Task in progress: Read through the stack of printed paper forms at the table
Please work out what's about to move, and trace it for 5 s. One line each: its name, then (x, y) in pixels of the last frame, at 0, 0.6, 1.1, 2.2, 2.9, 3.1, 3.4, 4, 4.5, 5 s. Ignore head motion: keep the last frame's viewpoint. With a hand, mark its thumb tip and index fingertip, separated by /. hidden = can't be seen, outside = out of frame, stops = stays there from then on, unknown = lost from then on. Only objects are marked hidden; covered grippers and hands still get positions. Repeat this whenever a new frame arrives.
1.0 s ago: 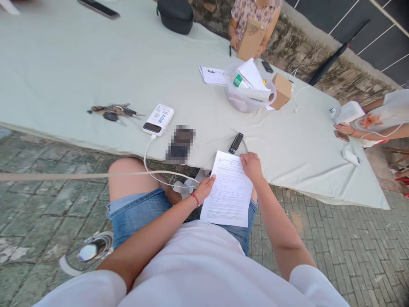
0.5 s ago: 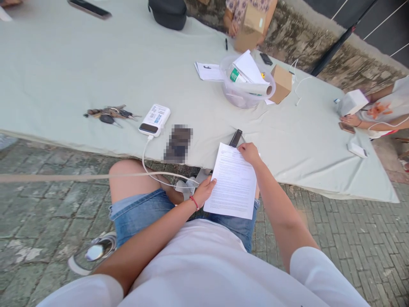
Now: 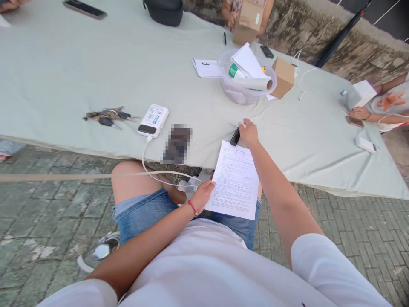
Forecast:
stack of printed paper forms: (235, 181) (233, 192) (233, 192) (233, 191) (228, 183) (220, 182) (224, 180) (216, 178) stops
left hand: (219, 181)/(223, 183) (216, 191)/(218, 194) (217, 190)/(218, 194) (219, 200)/(219, 198) (216, 195)/(216, 196) (210, 195)/(211, 195) (213, 193)/(214, 192) (205, 193)/(206, 193) stops
right hand: (241, 124)/(242, 121) (224, 134)/(223, 130) (225, 136)/(222, 133) (225, 137)/(222, 134) (230, 127)/(228, 127) (243, 121)/(237, 122) unknown

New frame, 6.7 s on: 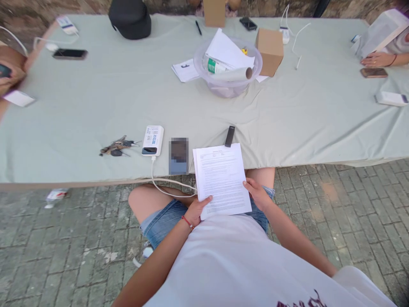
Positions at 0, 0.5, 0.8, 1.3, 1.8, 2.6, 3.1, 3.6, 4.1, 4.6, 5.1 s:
stack of printed paper forms: (222, 180) (224, 177) (226, 177) (237, 175) (245, 175) (235, 174) (237, 174) (236, 175) (231, 176) (235, 176) (228, 177)
left hand: (214, 197)/(215, 193) (208, 194)/(209, 192) (208, 192)/(208, 187) (212, 194)/(214, 192) (215, 199)/(214, 189) (211, 194)/(211, 189) (208, 190)/(212, 188) (208, 191)/(211, 188) (209, 192)/(212, 188) (211, 194)/(211, 188) (203, 187)/(211, 186)
right hand: (243, 182)/(240, 181) (242, 183)/(240, 180) (241, 188)/(241, 181) (255, 184)/(254, 181) (271, 185)/(269, 181) (251, 186)/(251, 180) (255, 185)/(253, 181) (256, 186)/(255, 184) (251, 186)/(249, 185) (258, 186)/(257, 188) (248, 190)/(250, 187)

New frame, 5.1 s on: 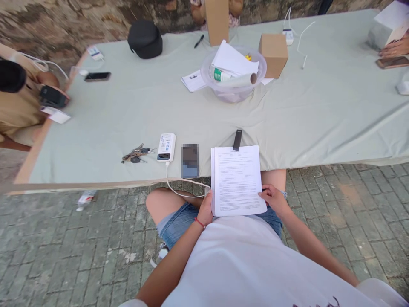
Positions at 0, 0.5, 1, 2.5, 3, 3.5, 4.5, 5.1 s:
stack of printed paper forms: (238, 180) (235, 180) (237, 182) (251, 190) (253, 190) (241, 183) (244, 188) (245, 186)
left hand: (213, 189)/(221, 189) (222, 194)/(223, 188) (220, 185)/(222, 185) (230, 183)/(231, 183) (237, 182)/(237, 184) (220, 173)/(223, 172) (226, 174)/(227, 175) (227, 174)/(226, 178)
right hand: (259, 192)/(260, 190) (254, 188)/(251, 187) (254, 191)/(249, 189) (246, 160)/(242, 157) (242, 160)/(238, 157) (265, 149)/(259, 152) (265, 172)/(263, 180) (265, 170)/(262, 178)

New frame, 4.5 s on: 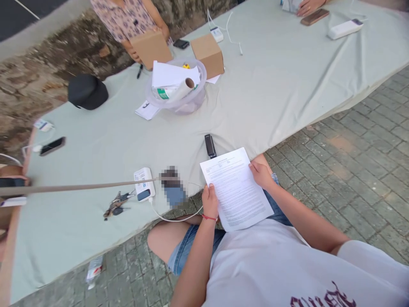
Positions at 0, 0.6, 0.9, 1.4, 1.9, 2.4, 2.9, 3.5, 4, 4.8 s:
left hand: (212, 183)/(216, 183) (213, 183)/(216, 187) (213, 186)/(216, 191) (215, 187)/(218, 192) (215, 188)/(217, 189) (212, 188)/(215, 188) (212, 187)/(216, 190) (212, 190)/(217, 193) (212, 190)/(217, 193) (215, 196)/(221, 199)
right hand: (248, 164)/(252, 172) (248, 162)/(250, 170) (249, 162)/(250, 170) (248, 163)/(246, 168) (248, 164)/(245, 168) (248, 164)/(243, 166) (251, 159)/(247, 156) (208, 161)/(208, 163) (209, 163)/(206, 165) (203, 144)/(202, 148)

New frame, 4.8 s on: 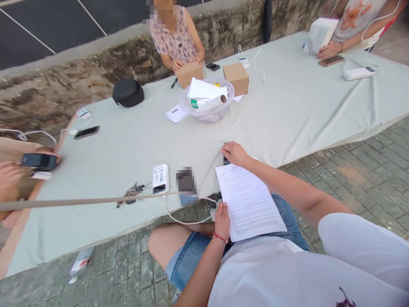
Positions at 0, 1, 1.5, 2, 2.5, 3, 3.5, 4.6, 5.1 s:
left hand: (226, 200)/(229, 205) (225, 195)/(226, 205) (227, 194)/(228, 204) (231, 197)/(233, 199) (239, 207)/(243, 208) (237, 209)/(241, 210) (239, 214)/(242, 212) (193, 180)/(178, 175) (191, 180)/(180, 174)
right hand: (222, 149)/(220, 153) (221, 151)/(220, 144) (222, 152)/(220, 146) (222, 153)/(220, 146) (222, 153)/(219, 146) (239, 160)/(237, 151) (263, 187)/(266, 177) (255, 188)/(254, 188) (255, 189)/(254, 189)

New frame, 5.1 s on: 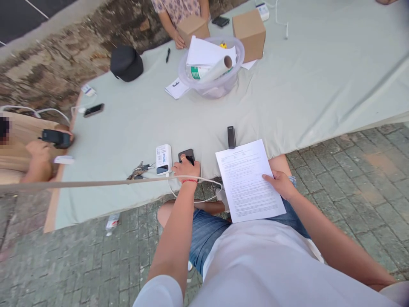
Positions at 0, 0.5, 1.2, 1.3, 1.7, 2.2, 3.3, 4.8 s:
stack of printed paper forms: (249, 181) (250, 181) (249, 181) (250, 182) (251, 180) (256, 178) (261, 177) (261, 176)
right hand: (261, 176)/(260, 176) (262, 175)/(259, 176) (261, 175)/(259, 177) (261, 176)/(260, 177) (263, 174)/(260, 174) (266, 172)/(265, 172) (269, 172)/(270, 170) (268, 171)/(268, 167)

